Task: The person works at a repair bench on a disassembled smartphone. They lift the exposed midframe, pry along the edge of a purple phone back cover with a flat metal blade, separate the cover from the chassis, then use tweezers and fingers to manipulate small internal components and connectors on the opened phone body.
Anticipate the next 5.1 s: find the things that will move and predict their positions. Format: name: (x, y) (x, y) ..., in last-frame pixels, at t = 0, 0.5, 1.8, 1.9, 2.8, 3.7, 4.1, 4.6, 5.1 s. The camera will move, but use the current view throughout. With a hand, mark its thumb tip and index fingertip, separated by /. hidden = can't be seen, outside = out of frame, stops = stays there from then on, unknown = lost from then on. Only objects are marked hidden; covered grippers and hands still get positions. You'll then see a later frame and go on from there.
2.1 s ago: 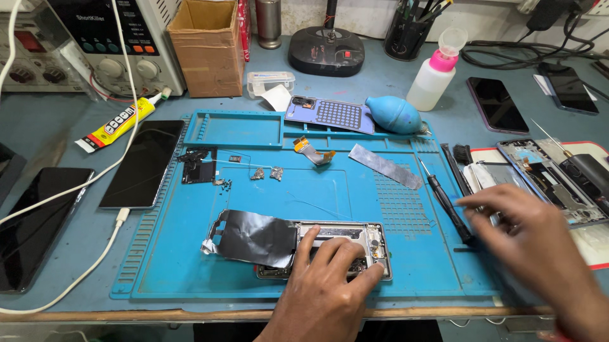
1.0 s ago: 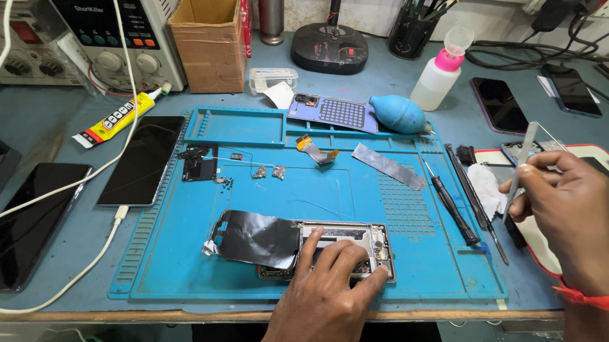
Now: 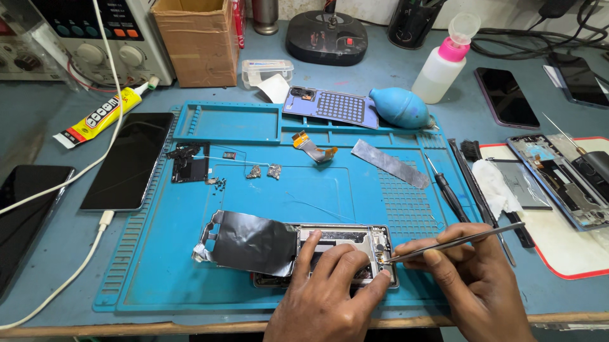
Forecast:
right hand: (434, 254)/(441, 239) (426, 253)/(433, 241) (430, 251)/(433, 237) (429, 250)/(431, 239) (424, 252)/(428, 244) (428, 252)/(430, 244) stops

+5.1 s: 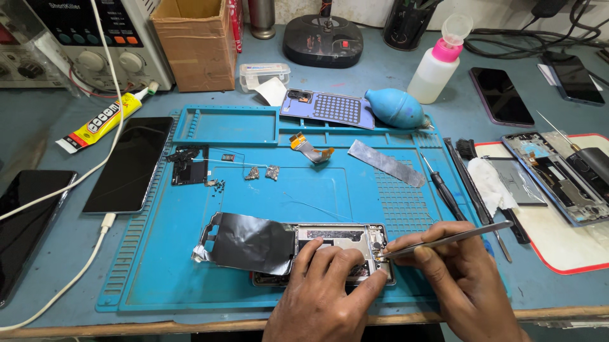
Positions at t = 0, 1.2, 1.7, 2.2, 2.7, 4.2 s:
metal tweezers: (446, 239) (453, 241) (456, 240) (457, 240) (465, 240) (442, 223)
left hand: (362, 291)/(378, 271) (359, 294)/(372, 255) (363, 288)/(371, 251) (363, 284)/(368, 253) (340, 281)/(346, 274) (369, 233)/(359, 228)
right hand: (422, 251)/(426, 238) (427, 250)/(430, 237) (429, 249)/(434, 235) (429, 248)/(434, 233) (436, 245)/(443, 229) (416, 234)/(417, 219)

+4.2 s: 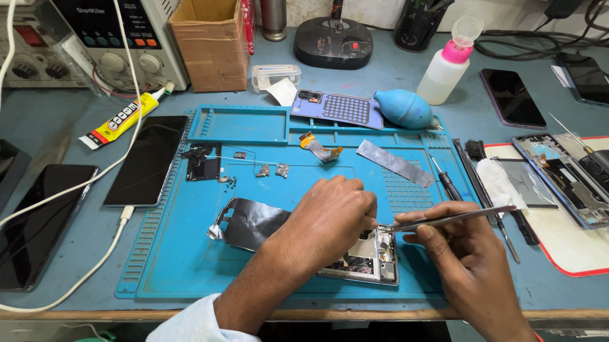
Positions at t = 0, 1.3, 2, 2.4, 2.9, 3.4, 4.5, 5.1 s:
metal tweezers: (449, 219) (439, 211) stops
right hand: (423, 229)/(424, 214) (414, 220)/(415, 209) stops

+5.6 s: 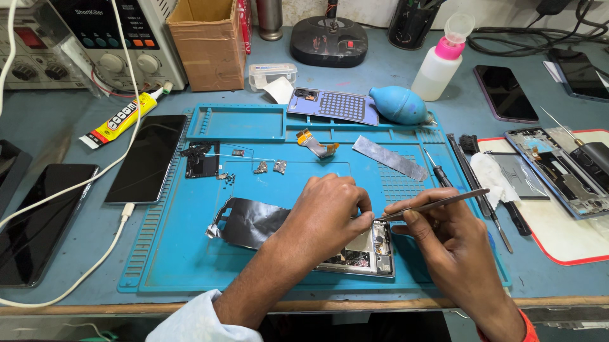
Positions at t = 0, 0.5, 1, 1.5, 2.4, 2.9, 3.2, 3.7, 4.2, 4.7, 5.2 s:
metal tweezers: (433, 205) (431, 208) (431, 210) (429, 210) (429, 212) (427, 212) (427, 212) (423, 214) (419, 213) (415, 209) (421, 188)
left hand: (371, 218)/(365, 216) (370, 221)/(364, 218) (369, 223)/(363, 219) (370, 224)/(362, 219) (360, 228)/(363, 222) (358, 229)/(363, 224) (356, 228)/(363, 224) (357, 228)/(365, 226) (344, 227)/(354, 224) (308, 227)/(309, 221) (299, 232)/(297, 223)
right hand: (409, 214)/(410, 204) (407, 217)/(408, 206) (405, 217)/(406, 207) (404, 219)/(406, 208) (404, 220)/(408, 209) (403, 219)/(406, 209) (404, 219)/(404, 211) (400, 222)/(408, 210) (398, 225)/(403, 211) (395, 220)/(400, 206) (405, 207)/(406, 183)

